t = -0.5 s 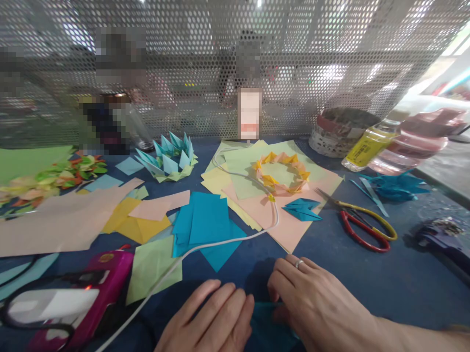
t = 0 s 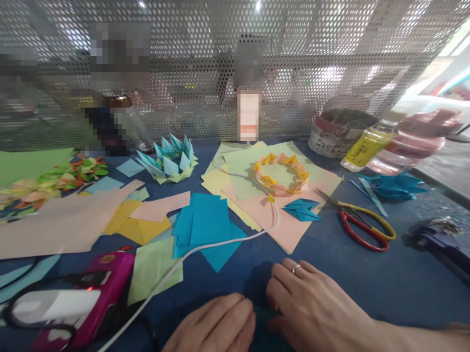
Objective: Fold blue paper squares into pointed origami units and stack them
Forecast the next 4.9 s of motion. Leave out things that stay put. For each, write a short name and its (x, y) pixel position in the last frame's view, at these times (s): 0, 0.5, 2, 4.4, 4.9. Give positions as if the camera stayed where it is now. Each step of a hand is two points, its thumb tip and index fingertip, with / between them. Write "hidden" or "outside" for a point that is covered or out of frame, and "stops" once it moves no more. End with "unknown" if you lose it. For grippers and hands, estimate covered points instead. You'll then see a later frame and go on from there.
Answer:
blue folded origami unit: (264, 327) (253, 290) (252, 296) (249, 290) (248, 288)
right hand: (271, 315)/(272, 304) (259, 274)/(254, 273) (262, 303)/(271, 314) (274, 302)/(263, 316) (271, 281)/(271, 299)

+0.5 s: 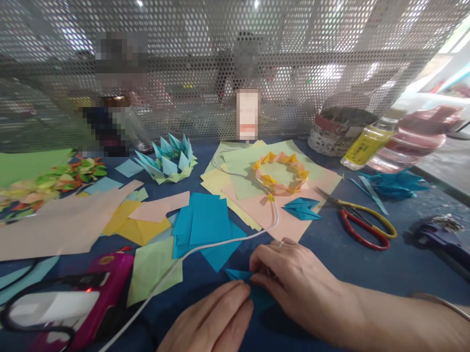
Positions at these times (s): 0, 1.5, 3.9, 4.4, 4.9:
blue folded origami unit: (253, 289) (252, 296) (249, 290) (248, 288) (241, 286)
right hand: (260, 273)/(254, 273) (263, 303)/(271, 314) (274, 301)/(264, 315) (271, 281)/(271, 298) (266, 283)/(253, 284)

